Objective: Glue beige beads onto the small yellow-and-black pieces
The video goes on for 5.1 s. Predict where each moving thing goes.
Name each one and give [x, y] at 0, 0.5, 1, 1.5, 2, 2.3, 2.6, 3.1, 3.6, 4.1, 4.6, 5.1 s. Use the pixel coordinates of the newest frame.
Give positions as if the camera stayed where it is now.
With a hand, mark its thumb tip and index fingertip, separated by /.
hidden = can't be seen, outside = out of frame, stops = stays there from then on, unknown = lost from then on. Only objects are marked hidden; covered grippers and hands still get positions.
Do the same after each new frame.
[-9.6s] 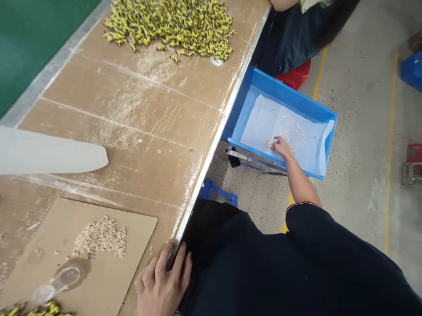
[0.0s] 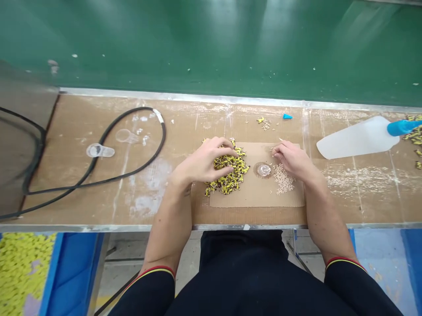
small yellow-and-black piece: hidden hidden hidden hidden [231, 142] [231, 142] [230, 144] [257, 163] [261, 168] [267, 172] stops
beige bead: hidden [282, 153] [271, 169] [269, 168] [270, 168] [270, 169] [272, 167] [278, 167] [272, 169] [269, 170] hidden hidden
left hand: [233, 168]/[236, 160] [234, 165]/[232, 167] [232, 149]/[229, 151] [229, 144]/[234, 145] [234, 148]/[236, 145] [232, 145]/[232, 145] [238, 149]/[238, 144] [263, 169]/[259, 164] [266, 173]/[263, 167] [269, 178]/[265, 170] stops
right hand: [276, 153]/[273, 158] [284, 151]/[286, 157] [273, 166]/[275, 171] [271, 167]/[275, 171] [272, 166]/[276, 171] [272, 167]/[275, 171] [274, 166]/[274, 169] [281, 167]/[279, 170] [274, 171]/[273, 173] [270, 173]/[269, 175] [268, 170]/[268, 174] [268, 169]/[268, 173]

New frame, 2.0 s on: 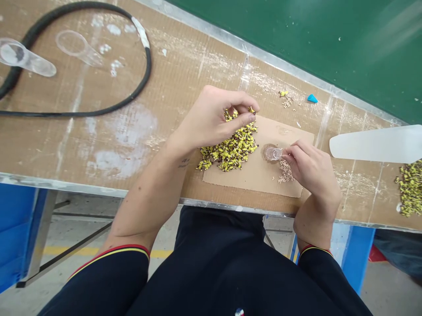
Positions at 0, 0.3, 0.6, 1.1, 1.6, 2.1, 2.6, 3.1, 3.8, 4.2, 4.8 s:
small yellow-and-black piece: [252, 110] [253, 109] [257, 111] [285, 144] [289, 152] [292, 159] [289, 157] [289, 160] [287, 160] stops
beige bead: [280, 154] [280, 155] [291, 153] [305, 156] [296, 156] [293, 157] hidden hidden hidden hidden hidden
left hand: [255, 118]/[256, 116] [254, 113]/[252, 114] [269, 120]/[265, 113] [295, 154]/[285, 146] [297, 160]/[288, 152] [300, 166]/[290, 156] [296, 162]/[289, 157] [293, 165]/[288, 158] [293, 162]/[287, 161] [295, 166]/[288, 159] [282, 156]/[283, 162]
right hand: [285, 153]/[285, 158] [285, 153]/[284, 159] [294, 153]/[292, 157] [310, 157]/[305, 159] [299, 159]/[296, 161] [292, 160]/[292, 162] [292, 156]/[290, 161] [292, 155]/[289, 160] [288, 156]/[287, 162] [289, 157]/[288, 164] [287, 156]/[285, 162]

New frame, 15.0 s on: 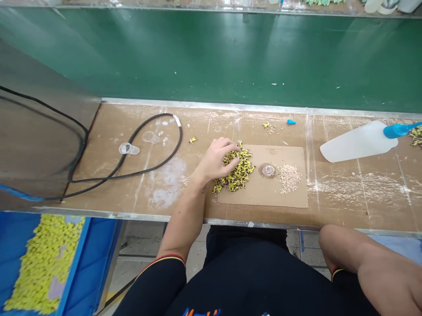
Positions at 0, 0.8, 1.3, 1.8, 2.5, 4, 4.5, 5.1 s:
small yellow-and-black piece: hidden hidden hidden [239, 148] [266, 172] [243, 150] [242, 148] [259, 164]
beige bead: hidden hidden hidden [291, 165] [277, 169] [271, 167] [270, 168] [283, 164]
left hand: [238, 158]/[240, 155] [241, 162]/[242, 163] [238, 162]/[235, 165] [242, 154]/[237, 153] [266, 173]/[270, 174] [249, 153]/[253, 149] [245, 151]/[252, 156] [264, 167]/[264, 165]

